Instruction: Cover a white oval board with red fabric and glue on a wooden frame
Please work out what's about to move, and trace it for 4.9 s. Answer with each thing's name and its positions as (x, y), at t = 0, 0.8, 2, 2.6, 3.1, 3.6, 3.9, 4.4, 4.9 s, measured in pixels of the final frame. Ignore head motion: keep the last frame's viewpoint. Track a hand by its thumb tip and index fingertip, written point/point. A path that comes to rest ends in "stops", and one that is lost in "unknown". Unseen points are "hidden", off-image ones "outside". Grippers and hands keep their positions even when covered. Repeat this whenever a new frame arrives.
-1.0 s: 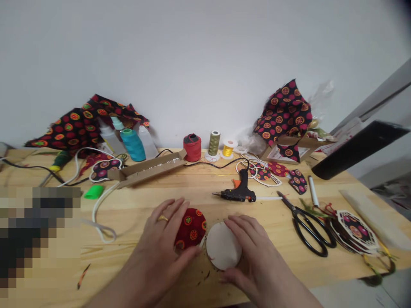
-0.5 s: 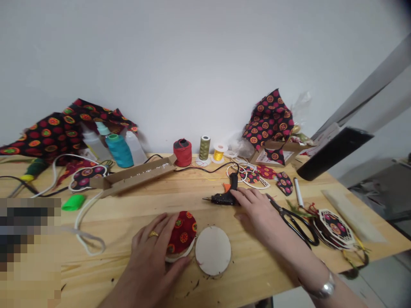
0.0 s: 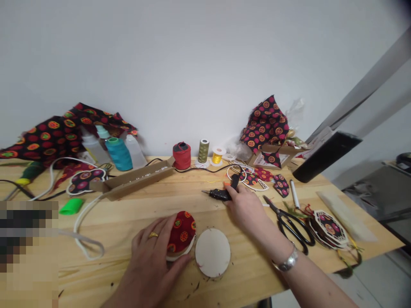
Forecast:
white oval board: (213, 252) (211, 251) (190, 229) (193, 243) (184, 228) (179, 220) (178, 219) (197, 234) (191, 241)
round red patterned fabric piece: (180, 232) (177, 226) (182, 212) stops
wooden ring frame: (182, 253) (184, 243) hidden (167, 227) stops
left hand: (183, 246)/(177, 215) (177, 241)/(175, 212) (183, 233)/(189, 229) (193, 244)/(202, 238) (186, 230)/(192, 226) (179, 224)/(183, 218) (178, 222)/(182, 216) (171, 230)/(177, 209) (195, 240)/(197, 228)
right hand: (228, 200)/(227, 185) (212, 272)/(215, 241) (217, 306)/outside (208, 226)/(200, 217) (198, 244)/(194, 248) (179, 278)/(185, 284) (190, 286)/(175, 284) (207, 225)/(205, 240) (210, 227)/(205, 234)

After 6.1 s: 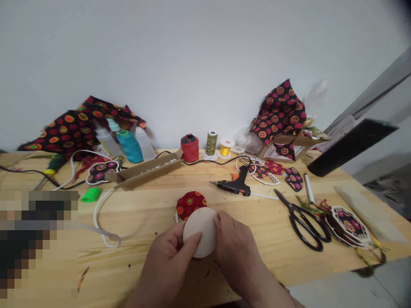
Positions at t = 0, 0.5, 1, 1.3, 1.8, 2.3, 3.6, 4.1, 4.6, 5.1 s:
white oval board: (201, 233) (201, 231) (200, 231) (202, 230) (201, 230) (202, 230) (194, 225) (193, 218) (193, 214) (191, 198)
black scissors: (300, 217) (300, 217) (300, 217) (300, 217) (300, 217) (300, 217) (300, 217) (297, 213) (265, 202) (217, 186)
left hand: (206, 231)/(209, 224) (205, 229)/(208, 221) (204, 230)/(207, 221) (205, 230)/(207, 224) (202, 232)/(205, 227) (199, 234)/(202, 224) (197, 224)/(198, 216) (193, 215)/(194, 205) (191, 209)/(195, 200) (192, 193)/(196, 186)
right hand: (221, 220)/(214, 228) (222, 216)/(216, 225) (221, 225)/(214, 229) (225, 213)/(219, 221) (222, 217)/(215, 223) (224, 213)/(217, 223) (232, 228)/(235, 242) (308, 226)/(298, 215) unknown

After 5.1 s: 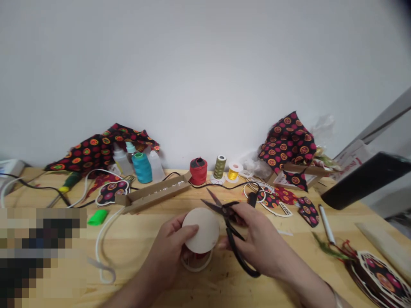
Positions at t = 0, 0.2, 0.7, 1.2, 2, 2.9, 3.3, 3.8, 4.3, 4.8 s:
white oval board: (200, 230) (197, 231) (197, 236) (193, 245) (193, 242) (196, 250) (197, 247) (206, 255) (206, 233) (204, 238)
black scissors: (231, 223) (227, 226) (230, 228) (233, 232) (235, 226) (231, 231) (237, 225) (238, 226) (240, 223) (234, 228)
left hand: (202, 225)/(206, 216) (198, 225)/(203, 212) (204, 234)/(205, 214) (196, 242)/(203, 217) (197, 240)/(204, 220) (199, 249)/(209, 222) (200, 248)/(209, 226) (211, 246)/(217, 235) (203, 231)/(208, 216) (202, 234)/(207, 214)
right hand: (226, 237)/(227, 221) (225, 238)/(225, 226) (234, 242)/(232, 229) (236, 244)/(237, 232) (230, 236)/(237, 231) (233, 242)/(236, 234) (230, 233)/(240, 235) (220, 243)/(228, 237) (226, 235)/(237, 223) (231, 239)/(238, 227)

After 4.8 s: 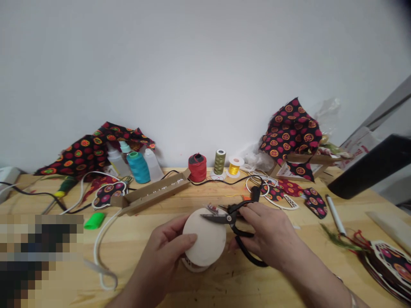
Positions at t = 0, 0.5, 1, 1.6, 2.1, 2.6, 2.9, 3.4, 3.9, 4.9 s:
white oval board: (204, 237) (207, 239) (211, 233) (208, 233) (202, 246) (202, 246) (201, 249) (197, 249) (200, 258) (198, 239)
black scissors: (236, 225) (244, 220) (245, 217) (233, 227) (233, 228) (233, 231) (231, 232) (229, 235) (242, 220) (262, 229)
left hand: (201, 233)/(206, 211) (201, 236)/(208, 215) (206, 228)/(213, 214) (208, 234)/(212, 218) (197, 241)/(207, 215) (197, 240)/(209, 216) (200, 240)/(210, 221) (202, 236)/(204, 223) (203, 242)/(211, 232) (201, 230)/(205, 218)
right hand: (234, 237)/(241, 223) (231, 227)/(244, 229) (224, 228)/(234, 224) (238, 232)/(238, 224) (233, 233)/(240, 227) (236, 241)/(238, 228) (233, 241)/(237, 229) (228, 244)/(236, 237) (222, 230)/(229, 232) (236, 232)/(249, 224)

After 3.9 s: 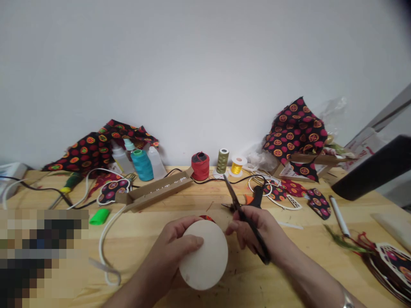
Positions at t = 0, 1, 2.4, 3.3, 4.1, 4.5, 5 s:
white oval board: (204, 255) (201, 237) (198, 229) (201, 239) (214, 238) (203, 231) (198, 232)
black scissors: (245, 219) (266, 227) (232, 225) (231, 232) (250, 215) (238, 221) (239, 223)
left hand: (207, 240)/(214, 230) (204, 227)/(208, 216) (203, 222)/(204, 210) (208, 228)/(212, 215) (212, 233)/(220, 223) (203, 227)/(210, 218) (199, 226)/(206, 215)
right hand: (225, 228)/(232, 230) (240, 229)/(252, 222) (230, 227)/(240, 229) (228, 236)/(239, 232) (226, 228)/(237, 224) (234, 235)/(240, 225) (238, 229)/(246, 222)

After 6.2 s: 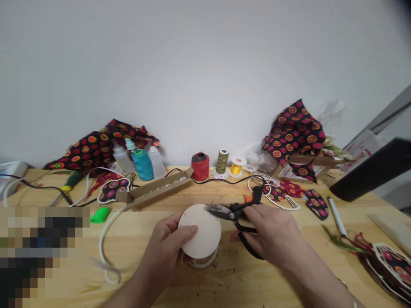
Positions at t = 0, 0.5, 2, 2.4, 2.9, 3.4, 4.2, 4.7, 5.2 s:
white oval board: (200, 231) (200, 231) (190, 201) (188, 199) (181, 197) (183, 200) (164, 189) (155, 186) (158, 185)
round red patterned fabric piece: (202, 261) (202, 261) (202, 261) (202, 261) (202, 261) (199, 240) (180, 218) (168, 222) (179, 207)
wooden ring frame: (202, 265) (202, 265) (202, 265) (202, 265) (202, 265) (191, 261) (179, 222) (171, 232) (175, 223)
black scissors: (240, 222) (239, 222) hidden (284, 259) stops
left hand: (201, 227)/(207, 217) (201, 227)/(207, 214) (189, 206)/(192, 199) (187, 202)/(189, 197) (178, 198)/(181, 194) (182, 199)/(183, 196) (158, 192)/(160, 181) (149, 190)/(155, 184) (148, 190)/(153, 180)

